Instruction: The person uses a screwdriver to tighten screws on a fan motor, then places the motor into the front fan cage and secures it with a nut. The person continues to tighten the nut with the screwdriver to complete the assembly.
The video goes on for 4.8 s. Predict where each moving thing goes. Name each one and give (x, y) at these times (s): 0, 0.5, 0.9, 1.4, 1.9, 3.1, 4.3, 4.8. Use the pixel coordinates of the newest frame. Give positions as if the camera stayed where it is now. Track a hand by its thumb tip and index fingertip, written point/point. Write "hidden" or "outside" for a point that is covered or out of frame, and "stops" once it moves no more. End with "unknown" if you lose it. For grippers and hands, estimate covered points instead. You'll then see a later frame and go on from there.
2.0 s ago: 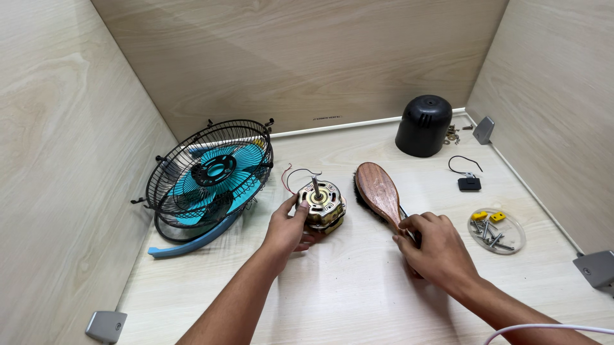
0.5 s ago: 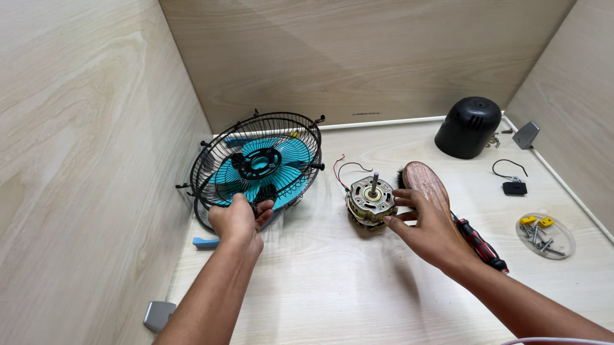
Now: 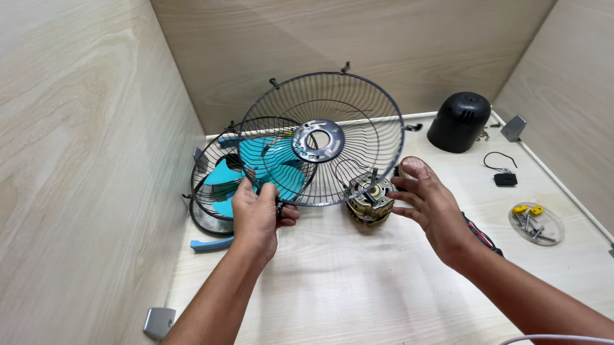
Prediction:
black wire fan grille with clips and centre mounting plate: (319, 141) (374, 160) (379, 175) (371, 184) (371, 189) (377, 187) (379, 190) (381, 192)
left hand: (274, 186)/(275, 178) (319, 199)/(310, 177) (326, 210)/(305, 188) (265, 193)/(277, 198) (227, 209)/(207, 219) (368, 219)/(344, 187) (338, 237)/(323, 198) (392, 201)/(362, 176)
right hand: (423, 170)/(401, 169) (442, 186)/(432, 169) (436, 192)/(428, 194) (437, 204)/(434, 194) (436, 203)/(434, 198) (441, 197)/(435, 199) (445, 201)/(442, 195) (445, 198)/(440, 195)

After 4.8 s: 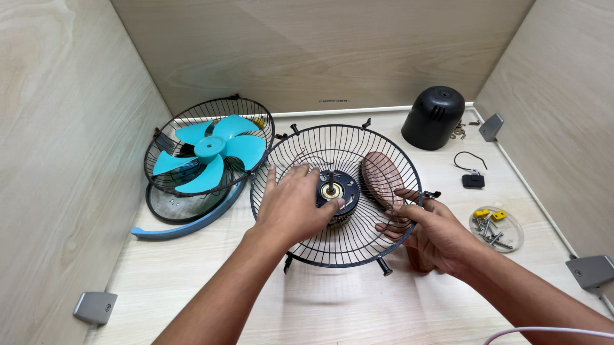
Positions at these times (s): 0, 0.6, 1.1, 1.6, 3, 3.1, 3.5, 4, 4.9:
left hand: (340, 203)/(315, 173) (339, 217)/(319, 188) (339, 219)/(318, 195) (339, 221)/(317, 198) (338, 219)/(319, 195) (339, 219)/(319, 197) stops
right hand: (397, 205)/(396, 201) (400, 201)/(400, 199) (398, 200)/(394, 199) (407, 185)/(403, 198) (513, 228)/(516, 228) (515, 232)/(515, 230) (504, 236)/(505, 236) (483, 231)/(493, 234) (434, 158)/(436, 144)

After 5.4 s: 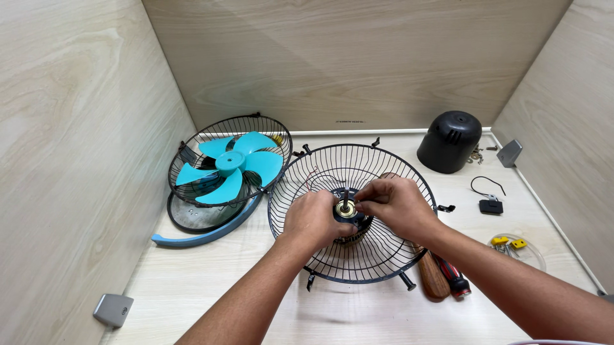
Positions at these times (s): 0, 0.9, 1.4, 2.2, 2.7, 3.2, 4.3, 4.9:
left hand: (352, 237)/(336, 225) (351, 235)/(337, 223) (350, 234)/(337, 223) (351, 235)/(336, 222) (351, 234)/(337, 223) (351, 235)/(335, 225) (349, 233)/(333, 210) (355, 233)/(334, 212)
right hand: (362, 208)/(357, 200) (358, 214)/(360, 211) (353, 209)/(362, 214) (353, 217)/(355, 210) (358, 220)/(351, 210) (354, 217)/(358, 212) (356, 217)/(357, 206) (357, 214)/(366, 223)

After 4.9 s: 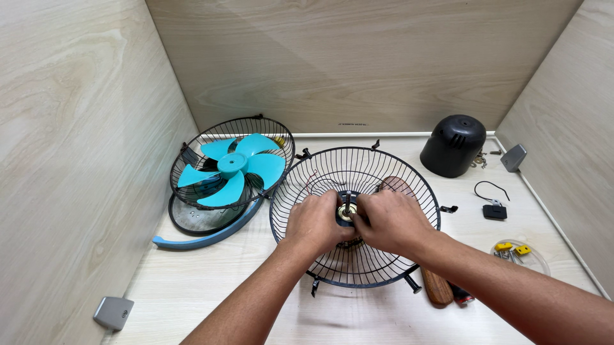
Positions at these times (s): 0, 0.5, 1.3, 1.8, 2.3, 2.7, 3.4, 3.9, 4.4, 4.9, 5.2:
right hand: (359, 218)/(368, 227) (359, 220)/(368, 226) (367, 221)/(371, 225) (365, 220)/(374, 228) (353, 217)/(383, 233) (358, 214)/(375, 226) (354, 220)/(379, 233) (355, 221)/(376, 230) (358, 214)/(371, 223) (360, 215)/(370, 220) (352, 220)/(377, 231)

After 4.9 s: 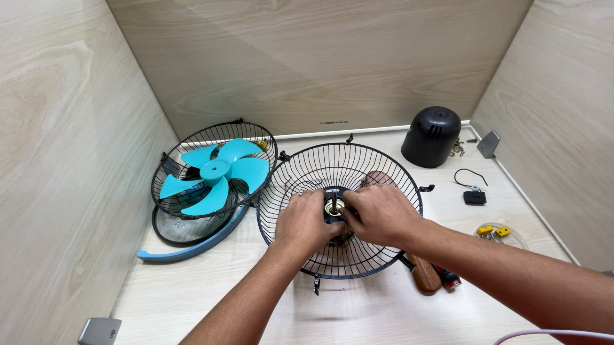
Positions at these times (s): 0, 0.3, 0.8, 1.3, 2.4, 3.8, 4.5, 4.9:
silver screw: hidden hidden hidden hidden (360, 177) (342, 189) (340, 176) (327, 188)
left hand: (345, 231)/(321, 210) (341, 230)/(321, 207) (351, 233)/(322, 215) (349, 234)/(326, 217) (347, 233)/(315, 202) (346, 232)/(327, 203) (343, 244)/(311, 211) (339, 247)/(314, 216)
right hand: (346, 210)/(355, 215) (338, 215)/(363, 225) (434, 179)/(433, 177) (499, 245)/(500, 239) (365, 179)/(362, 177) (342, 190)/(341, 190) (339, 182)/(339, 179) (332, 190)/(328, 184)

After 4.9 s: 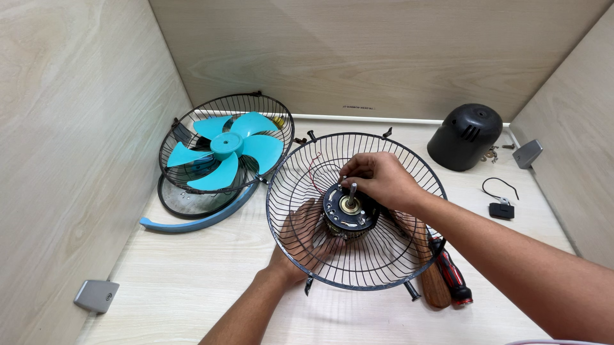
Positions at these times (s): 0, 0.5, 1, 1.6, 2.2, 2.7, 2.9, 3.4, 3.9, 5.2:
left hand: (346, 245)/(324, 208) (288, 241)/(289, 209) (243, 176)/(245, 158) (264, 181)/(257, 175) (277, 183)/(275, 193) stops
right hand: (347, 184)/(344, 177) (345, 186)/(340, 176) (347, 182)/(341, 179) (349, 181)/(340, 179) (344, 181)/(339, 177) (348, 181)/(341, 176) (343, 183)/(344, 180) (336, 183)/(356, 184) (351, 183)/(341, 183) (347, 187)/(349, 184)

